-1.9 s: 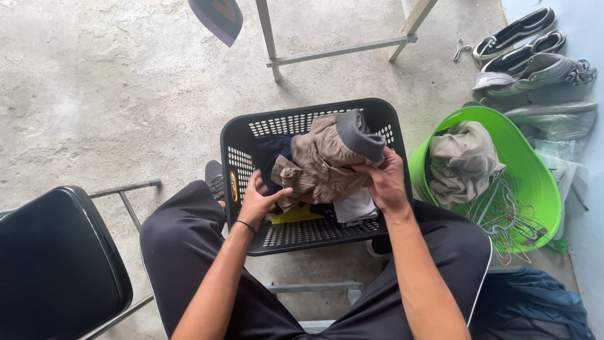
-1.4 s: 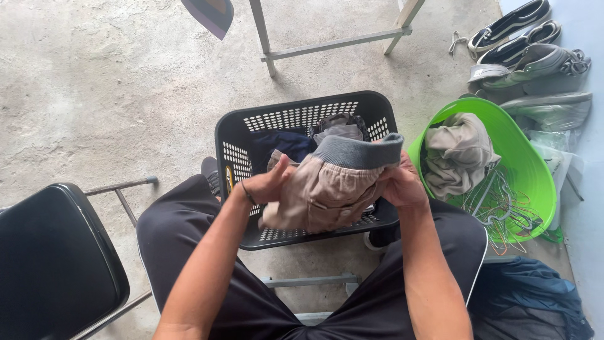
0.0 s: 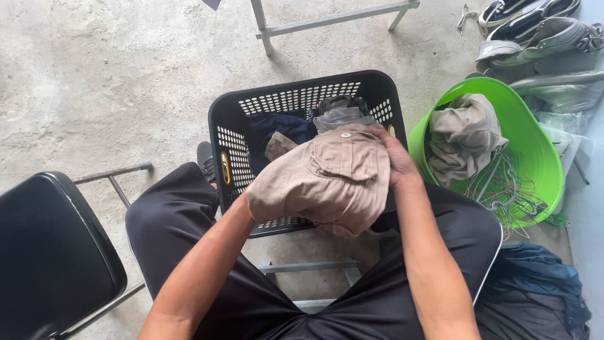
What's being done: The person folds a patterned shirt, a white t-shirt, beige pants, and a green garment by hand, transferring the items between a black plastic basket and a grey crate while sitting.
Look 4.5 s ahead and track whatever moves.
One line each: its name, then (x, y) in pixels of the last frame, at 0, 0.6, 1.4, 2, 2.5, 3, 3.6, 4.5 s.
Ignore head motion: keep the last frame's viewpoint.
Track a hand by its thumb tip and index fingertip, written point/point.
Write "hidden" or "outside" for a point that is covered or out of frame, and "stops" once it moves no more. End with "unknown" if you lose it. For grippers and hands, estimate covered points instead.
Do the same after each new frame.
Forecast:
beige pants with grey waistband: (323, 179) (294, 169) (305, 159) (306, 150) (288, 144) (263, 178) (286, 200) (285, 191)
left hand: (295, 163)/(328, 172) (280, 157)/(289, 148) (270, 152)/(266, 135) (285, 120)/(268, 105) (265, 156)/(291, 160) (244, 167)/(269, 162) (259, 178)/(283, 176) (244, 157)/(266, 151)
right hand: (369, 125)/(359, 124) (333, 167)/(352, 116) (343, 171)/(348, 138) (330, 172)/(340, 121) (312, 183)/(324, 150) (301, 231)/(286, 213) (330, 153)/(320, 150) (334, 182)/(325, 162)

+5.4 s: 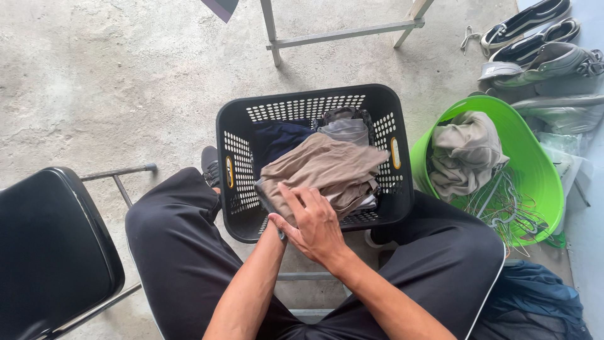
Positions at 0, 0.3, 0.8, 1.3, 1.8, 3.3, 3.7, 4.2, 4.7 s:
beige pants with grey waistband: (321, 175) (303, 182) (312, 194) (305, 197) (317, 192) (289, 185) (301, 184) (309, 187) (312, 187)
left hand: (264, 166)/(299, 151) (247, 173)/(283, 153) (250, 178)/(287, 166) (270, 186)/(307, 178) (268, 191)/(302, 182) (254, 177)/(282, 166) (252, 177)/(277, 166) (250, 177)/(274, 165) (245, 177)/(267, 163)
right hand: (273, 216)/(283, 184) (320, 171)/(333, 150) (374, 145)/(377, 134) (360, 159)/(360, 156) (385, 150)/(400, 125) (347, 187)/(344, 171) (377, 172)/(375, 159) (401, 168)/(403, 150) (421, 155)/(433, 139)

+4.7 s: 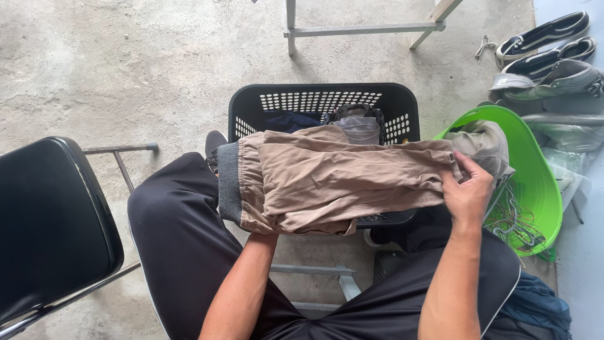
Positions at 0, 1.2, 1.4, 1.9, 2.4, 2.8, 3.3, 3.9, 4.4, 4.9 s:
beige pants with grey waistband: (326, 181) (296, 186) (305, 189) (304, 195) (285, 166) (312, 177) (322, 179) (319, 198) (333, 157) (307, 134)
left hand: (259, 164)/(282, 152) (288, 173)/(304, 163) (297, 174)/(307, 157) (308, 189)/(306, 161) (298, 173)/(298, 154) (303, 163)/(272, 161) (310, 169)/(312, 163) (315, 177)/(310, 176) (312, 161)/(305, 151) (291, 135)/(281, 120)
right hand: (439, 162)/(453, 148) (317, 174)/(313, 149) (302, 179)/(304, 148) (301, 190)/(309, 161) (284, 220)/(309, 155) (334, 180)/(332, 161) (355, 160)/(345, 154) (339, 179)/(334, 172) (347, 166)/(344, 158) (339, 144)/(334, 141)

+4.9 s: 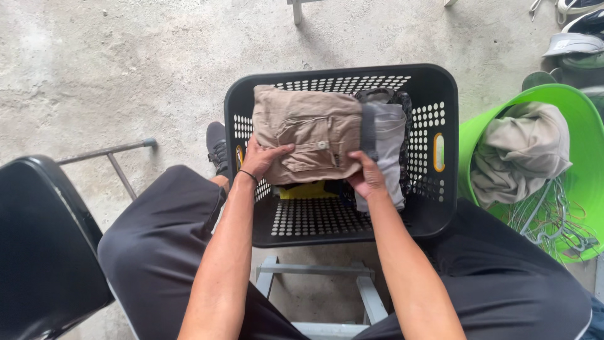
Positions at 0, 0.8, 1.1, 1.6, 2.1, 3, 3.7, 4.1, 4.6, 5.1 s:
beige pants with grey waistband: (311, 135) (300, 139) (296, 135) (296, 137) (296, 136) (274, 115) stops
green patterned shirt: hidden hidden hidden hidden hidden hidden outside outside (466, 329) (470, 335)
left hand: (290, 148)/(278, 126) (289, 147)/(282, 126) (298, 165)/(295, 114) (304, 167)/(293, 120) (289, 157)/(295, 120) (501, 198)/(530, 150) outside/(520, 328) (491, 333)/(492, 320) (477, 329)/(479, 318) (467, 324)/(468, 314)
right hand: (348, 153)/(343, 144) (325, 152)/(348, 122) (312, 152)/(308, 125) (312, 150)/(308, 127) (318, 156)/(311, 129) (525, 212)/(551, 187) outside/(481, 328) (430, 339)/(431, 336) (433, 329)/(443, 325) (459, 338)/(455, 335)

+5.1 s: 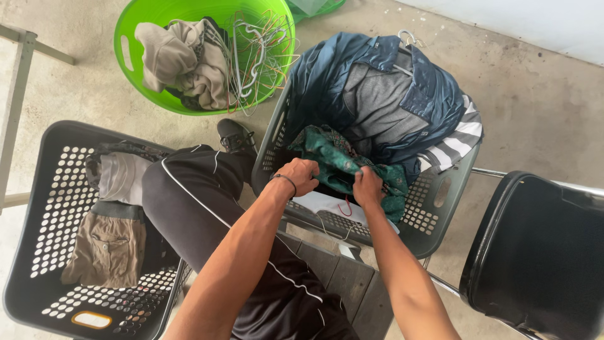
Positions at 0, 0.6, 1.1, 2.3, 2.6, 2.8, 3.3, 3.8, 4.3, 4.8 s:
green patterned shirt: (347, 170) (337, 162) (342, 159) (319, 172) (313, 168) (323, 173) (311, 149) (307, 154) (298, 153) (289, 140)
thin wire hanger: hidden hidden hidden (334, 151) (338, 164) (336, 165) (331, 167) (274, 131) (252, 120) (232, 116)
left hand: (313, 182)/(314, 172) (315, 182)/(315, 172) (313, 186)/(314, 177) (311, 166)/(308, 158) (292, 143)/(292, 135) (321, 166)/(327, 155) (286, 132)/(301, 135) (266, 121)/(290, 123) (242, 104)/(254, 134) (219, 105)/(253, 101)
right hand: (359, 174)/(360, 173) (367, 152)/(372, 146) (349, 202)/(351, 194) (338, 169)/(341, 156) (333, 179)/(337, 173) (317, 191)/(321, 181) (333, 162)/(334, 154) (318, 152)/(333, 91) (310, 136)/(330, 97) (313, 142)/(307, 133)

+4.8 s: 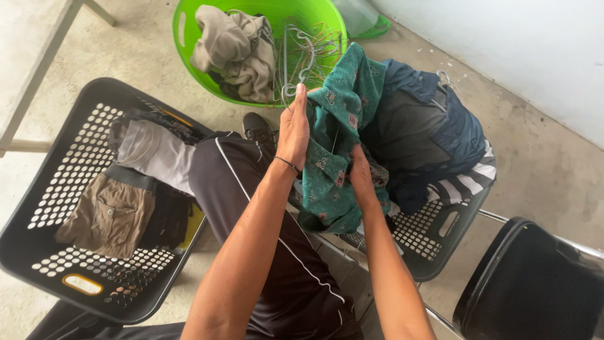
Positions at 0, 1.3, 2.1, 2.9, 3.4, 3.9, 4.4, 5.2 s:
green patterned shirt: (342, 137) (167, 186) outside (75, 277) (16, 293) (29, 291) (38, 278) (26, 283)
thin wire hanger: (304, 104) (60, 210) outside (10, 322) outside outside hidden hidden
left hand: (298, 91)/(323, 95) (66, 200)/(76, 166) outside (0, 312)/(39, 303) outside outside (2, 311)/outside (57, 289)/(63, 282)
right hand: (358, 145)/(350, 137) (193, 150)/(194, 132) outside (118, 251)/(136, 246) (55, 327)/(49, 280) (94, 261)/(95, 256) (78, 262)/(88, 266) (73, 278)/(80, 275)

